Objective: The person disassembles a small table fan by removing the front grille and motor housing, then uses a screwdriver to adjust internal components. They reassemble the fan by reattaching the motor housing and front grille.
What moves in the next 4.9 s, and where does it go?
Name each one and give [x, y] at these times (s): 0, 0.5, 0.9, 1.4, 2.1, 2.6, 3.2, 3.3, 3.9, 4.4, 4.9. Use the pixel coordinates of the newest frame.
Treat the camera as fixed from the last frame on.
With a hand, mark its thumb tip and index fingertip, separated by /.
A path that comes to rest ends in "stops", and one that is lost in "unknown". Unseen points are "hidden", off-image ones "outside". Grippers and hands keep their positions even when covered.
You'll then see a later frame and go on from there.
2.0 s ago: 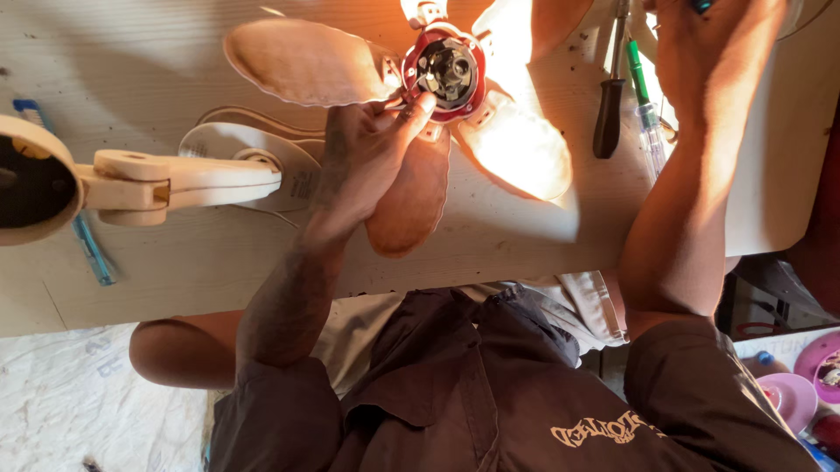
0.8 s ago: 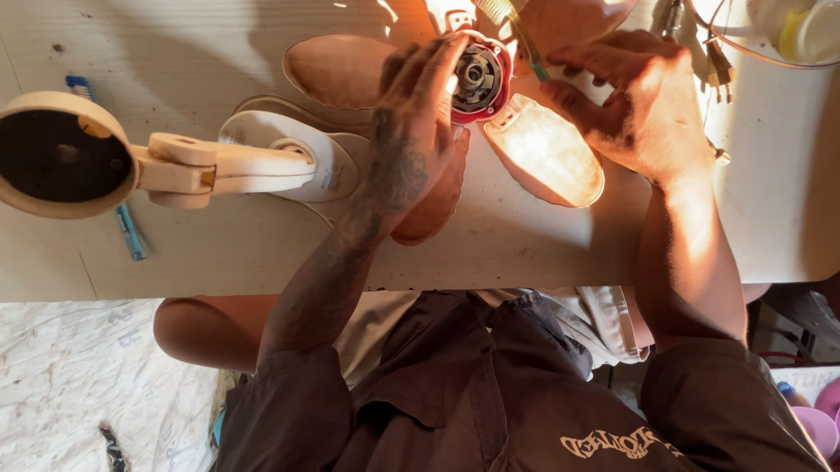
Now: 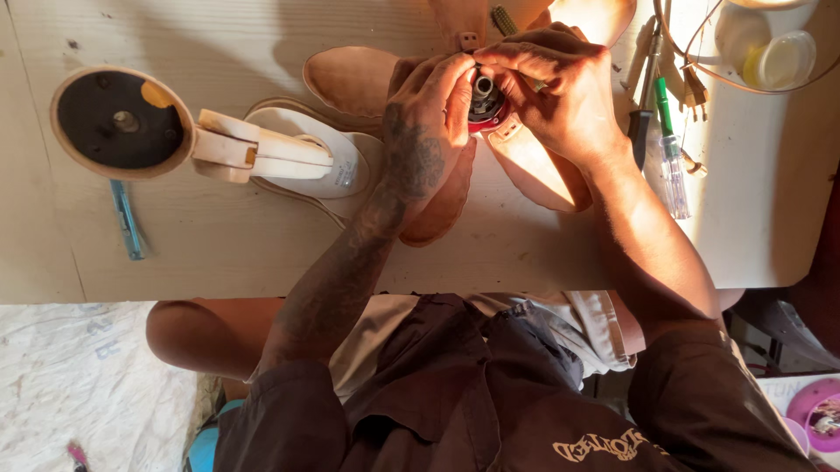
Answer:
right hand: [490, 72]/[483, 56] [490, 78]/[506, 65] [495, 81]/[502, 53] [501, 69]/[529, 74] [489, 80]/[504, 67] [487, 85]/[494, 67] [499, 70]/[501, 60] [499, 79]/[501, 59] [494, 84]/[500, 76] [496, 92]/[498, 72] [491, 84]/[503, 73]

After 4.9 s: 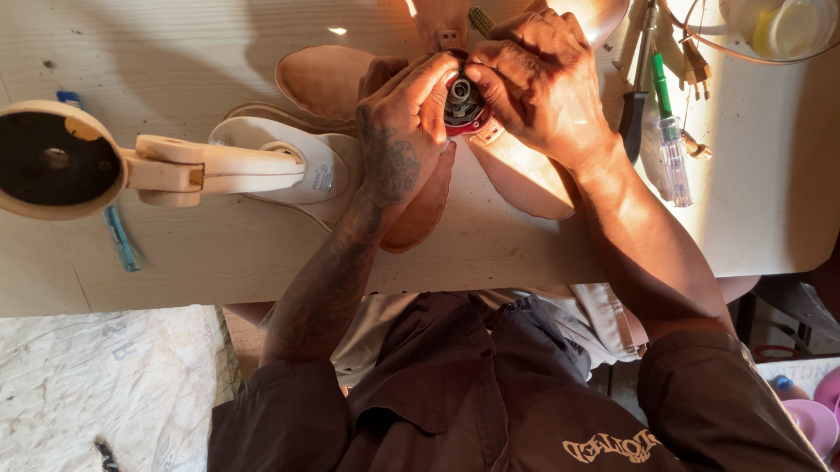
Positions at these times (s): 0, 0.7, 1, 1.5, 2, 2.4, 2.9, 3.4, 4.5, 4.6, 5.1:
left hand: [443, 73]/[448, 61] [443, 74]/[447, 65] [443, 75]/[448, 61] [447, 75]/[450, 63] [443, 77]/[449, 64] [419, 81]/[424, 40] [415, 93]/[419, 79] [451, 82]/[449, 58] [428, 98]/[451, 52] [431, 87]/[452, 45] [416, 81]/[427, 4]
right hand: [475, 76]/[487, 63] [475, 83]/[470, 65] [474, 74]/[486, 59] [473, 82]/[474, 64] [476, 78]/[482, 65] [478, 69]/[486, 53] [484, 68]/[492, 53] [499, 59]/[508, 53] [481, 78]/[476, 63] [483, 77]/[474, 64] [518, 32]/[509, 17]

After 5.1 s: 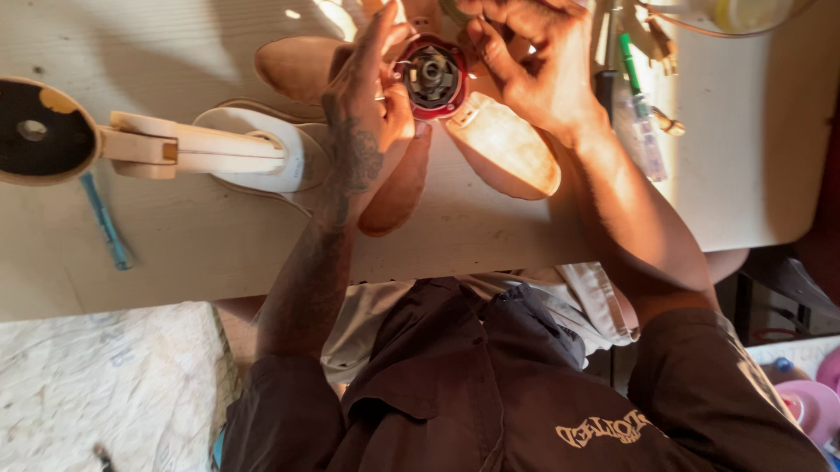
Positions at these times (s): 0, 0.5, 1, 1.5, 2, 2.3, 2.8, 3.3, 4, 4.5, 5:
orange fan blade assembly with red motor hub: [430, 77] [421, 94] [419, 98] [419, 94] [417, 90] [422, 94] [428, 100] [381, 102] [483, 193] [504, 167] [531, 130]
white fan stand with motor housing: [171, 146] [171, 146] [171, 146] [171, 146] [171, 146] [171, 146] [171, 146] [171, 146] [171, 146] [221, 160] [289, 197]
teal toothbrush with dirty bristles: [457, 13] [457, 13] [457, 13] [457, 13] [494, 84] [575, 132] [558, 140] [543, 153] hidden hidden hidden
left hand: [388, 81]/[389, 4] [399, 81]/[406, 43] [392, 86]/[396, 49] [389, 87]/[397, 47] [397, 89]/[406, 51] [394, 89]/[403, 48] [438, 100]/[431, 76] [395, 104]/[374, 81] [267, 189]/[71, 295] [222, 137]/[46, 92] [270, 225]/[213, 96]
right hand: [478, 24]/[467, 10] [556, 17]/outside [569, 63]/[577, 54] [564, 61]/[577, 51] [500, 90]/[509, 77] [579, 106]/[592, 98] [556, 136]/[578, 112] [498, 153]/[504, 139] [515, 214]/[468, 176] [538, 190]/[510, 133] [542, 143]/[542, 126]

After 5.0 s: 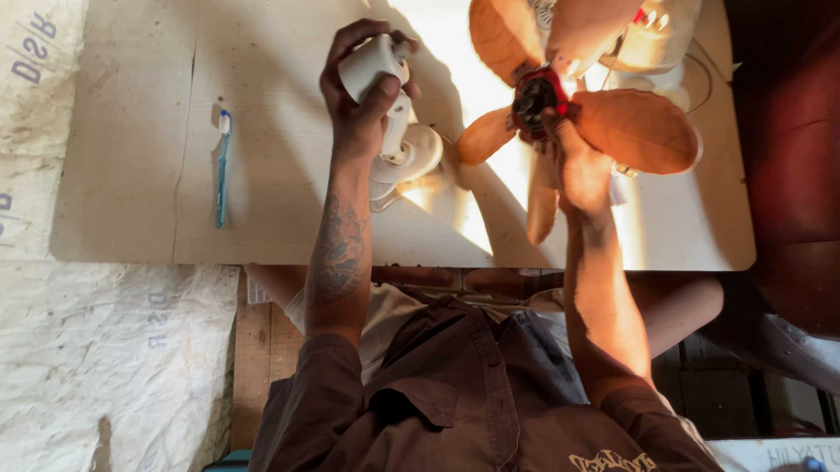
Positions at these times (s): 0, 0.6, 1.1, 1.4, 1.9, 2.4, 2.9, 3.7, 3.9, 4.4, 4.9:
orange fan blade assembly with red motor hub: [541, 104] [529, 88] [487, 83] [485, 86] [495, 61] [500, 64] [503, 71] [526, 89] [529, 93] [518, 97] [510, 99]
white fan stand with motor housing: [391, 115] [413, 133] [413, 129] [415, 122] [419, 125] [422, 117] [425, 115] [438, 127] [424, 132] [416, 128] [412, 140]
left hand: [395, 83]/[385, 25] [409, 116]/[415, 61] [381, 116]/[400, 69] [379, 89]/[391, 55] [439, 120]/[415, 62] [442, 107]/[415, 56] [450, 115]/[422, 61] [452, 122]/[436, 71] [416, 116]/[395, 64] [434, 125]/[398, 61] [433, 118]/[418, 83]
right hand: [548, 109]/[548, 104] [535, 100]/[528, 85] [494, 98]/[498, 59] [490, 101]/[498, 60] [498, 83]/[509, 44] [499, 98]/[514, 53] [488, 93]/[488, 85] [529, 119]/[520, 90] [540, 114]/[517, 94] [524, 137]/[506, 105] [500, 114]/[492, 98]

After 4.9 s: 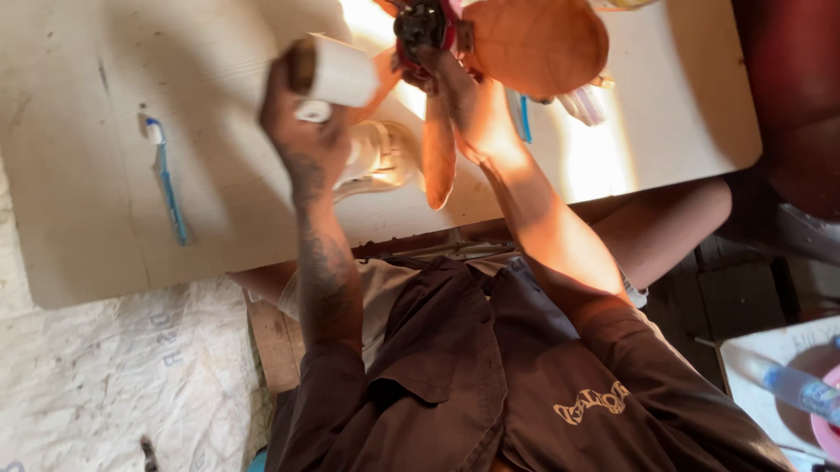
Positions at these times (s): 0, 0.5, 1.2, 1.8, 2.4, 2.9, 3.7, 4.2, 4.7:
orange fan blade assembly with red motor hub: [428, 29] [428, 50] [433, 32] [382, 39] [367, 58] [374, 81] [374, 81] [374, 81] [382, 73]
white fan stand with motor housing: [328, 108] [254, 77] [233, 70] [226, 67] stops
round slotted metal motor cover: hidden hidden hidden hidden hidden hidden outside [428, 58] [442, 43]
left hand: [347, 73]/[312, 35] [264, 46]/[207, 13] [277, 61]/[155, 43] [361, 116]/[348, 76] [329, 104]/[343, 91] [347, 172]/[353, 148] [400, 207]/[417, 170] [384, 166]/[373, 152] [421, 147]/[398, 125]
right hand: [423, 50]/[411, 30] [443, 57]/[421, 57] [440, 46]/[430, 36] [408, 33]/[380, 49] [483, 73]/[473, 74] unknown

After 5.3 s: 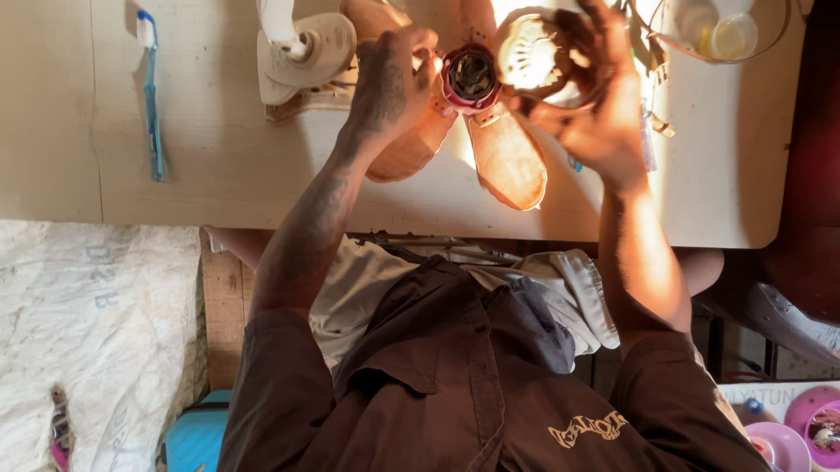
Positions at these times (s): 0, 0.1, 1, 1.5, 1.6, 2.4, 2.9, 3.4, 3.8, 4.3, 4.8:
orange fan blade assembly with red motor hub: [470, 79] [474, 80] [487, 75] stops
round slotted metal motor cover: [538, 52] [533, 50] [501, 59] [496, 65] [496, 66] [495, 58] [486, 66] [494, 64] [483, 66] [488, 67] [496, 72]
left hand: [438, 49]/[440, 29] [451, 57]/[450, 47] [442, 27]/outside [467, 40]/[476, 20] [463, 38]/[472, 16] [481, 104]/[476, 19] [473, 111]/[462, 34] [479, 105]/[473, 23] [474, 108]/[463, 26] [478, 110]/[465, 34] [485, 120]/[473, 41]
right hand: [512, 103]/outside [511, 101]/outside [487, 117]/[530, 0] [485, 116]/[516, 3] [487, 118]/[516, 4] [498, 113]/outside [499, 122]/[532, 17] [497, 116]/[546, 12] [492, 121]/[527, 28] [493, 117]/[525, 30] [503, 114]/[528, 45]

